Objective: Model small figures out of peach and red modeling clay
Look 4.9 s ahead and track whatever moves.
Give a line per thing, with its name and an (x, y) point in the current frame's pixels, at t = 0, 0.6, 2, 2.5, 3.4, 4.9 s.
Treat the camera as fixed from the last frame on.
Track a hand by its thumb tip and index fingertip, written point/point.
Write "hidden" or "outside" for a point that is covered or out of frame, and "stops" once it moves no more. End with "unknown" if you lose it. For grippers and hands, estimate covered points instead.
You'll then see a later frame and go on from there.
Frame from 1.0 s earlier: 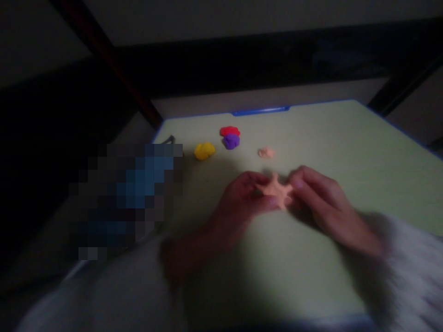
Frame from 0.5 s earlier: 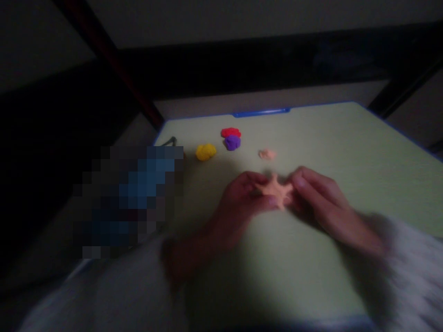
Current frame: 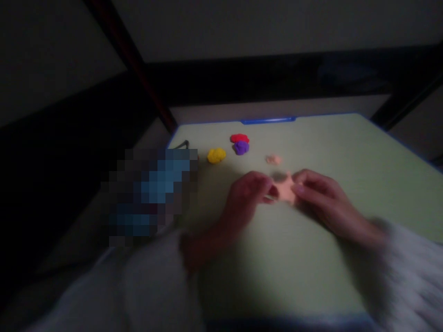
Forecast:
peach clay star: (286, 190) (291, 197) (290, 198) (296, 197) stops
left hand: (272, 181)/(273, 186) (275, 186)/(273, 205) (270, 186)/(268, 207) (276, 197)/(274, 212) (278, 208)/(282, 208) (277, 207)/(281, 208)
right hand: (292, 187)/(299, 195) (287, 200)/(288, 196) (284, 199)/(288, 197) (294, 196)/(287, 190) (293, 201)/(283, 192) (291, 202)/(284, 192)

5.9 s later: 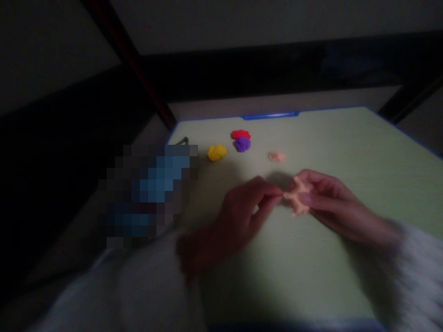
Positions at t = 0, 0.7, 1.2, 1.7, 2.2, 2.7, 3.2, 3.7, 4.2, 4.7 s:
left hand: (279, 200)/(280, 200) (279, 200)/(278, 203) (278, 199)/(278, 201) (275, 198)/(274, 201) (277, 198)/(277, 199) (276, 198)/(276, 203) (277, 199)/(277, 200) (277, 203)/(281, 204) (280, 202)/(284, 206) (262, 188)/(267, 194)
right hand: (297, 198)/(297, 192) (295, 200)/(296, 194) (296, 200)/(298, 193) (294, 203)/(300, 198) (293, 204)/(303, 201) (292, 206)/(302, 202) (294, 205)/(301, 200) (298, 195)/(303, 189) (296, 194)/(301, 188) (300, 192)/(299, 181)

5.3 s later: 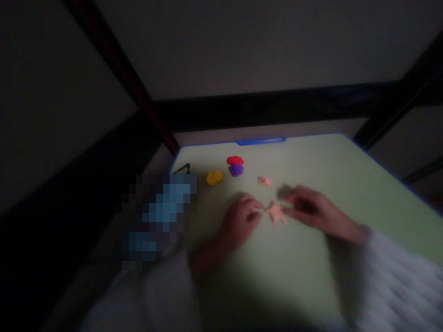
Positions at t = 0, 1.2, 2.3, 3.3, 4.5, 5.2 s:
left hand: (258, 215)/(265, 211) (272, 215)/(272, 214) (268, 209)/(262, 226) (264, 207)/(261, 223) (264, 205)/(266, 211) (272, 215)/(273, 212)
right hand: (287, 213)/(287, 209) (280, 218)/(285, 211) (276, 220)/(281, 216) (277, 219)/(282, 215) (278, 217)/(280, 211) (280, 215)/(279, 208)

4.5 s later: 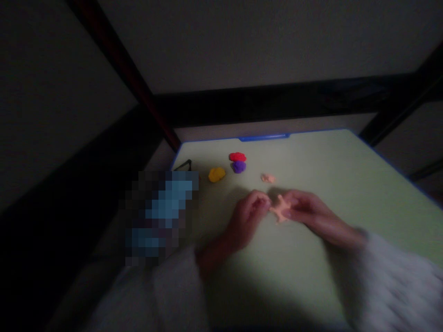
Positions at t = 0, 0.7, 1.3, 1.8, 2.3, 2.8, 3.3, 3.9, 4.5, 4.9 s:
left hand: (268, 203)/(269, 209) (275, 213)/(276, 209) (275, 212)/(275, 210) (269, 203)/(265, 218) (262, 197)/(261, 214) (270, 204)/(263, 219) (269, 202)/(263, 215) (271, 207)/(271, 212) (274, 212)/(274, 207) (270, 210)/(273, 212)

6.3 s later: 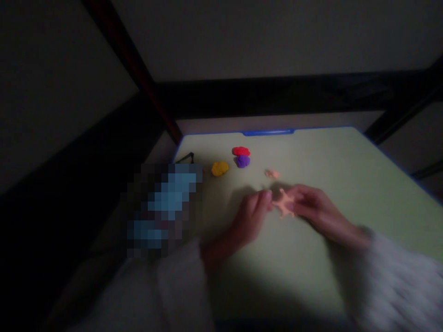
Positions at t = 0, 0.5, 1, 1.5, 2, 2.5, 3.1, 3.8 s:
left hand: (269, 193)/(270, 211) (265, 191)/(266, 210) (272, 198)/(266, 215) (269, 194)/(266, 210) (270, 195)/(268, 210) (280, 207)/(282, 199) (279, 206)/(279, 199) (273, 196)/(271, 214)

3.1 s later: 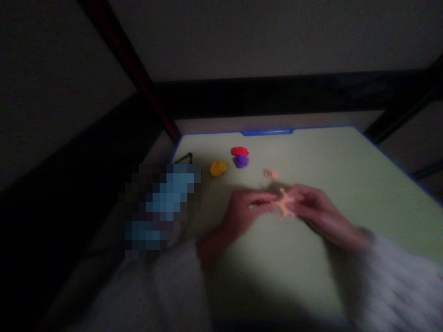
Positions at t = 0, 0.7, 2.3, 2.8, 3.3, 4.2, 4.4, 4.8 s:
peach clay star: (285, 203) (283, 203) (303, 174) (309, 164) (316, 155) stops
small peach clay lump: (271, 173) (271, 173) (271, 173) (271, 173) (271, 173) (243, 190) (247, 182) (252, 186)
left hand: (277, 206)/(278, 200) (271, 197)/(269, 215) (265, 197)/(264, 210) (265, 195)/(263, 208) (258, 190)/(259, 201) (243, 178)/(245, 190) (245, 174)/(256, 181) (258, 188)/(258, 191)
right hand: (286, 207)/(287, 203) (284, 205)/(287, 203) (305, 182)/(306, 172) unknown

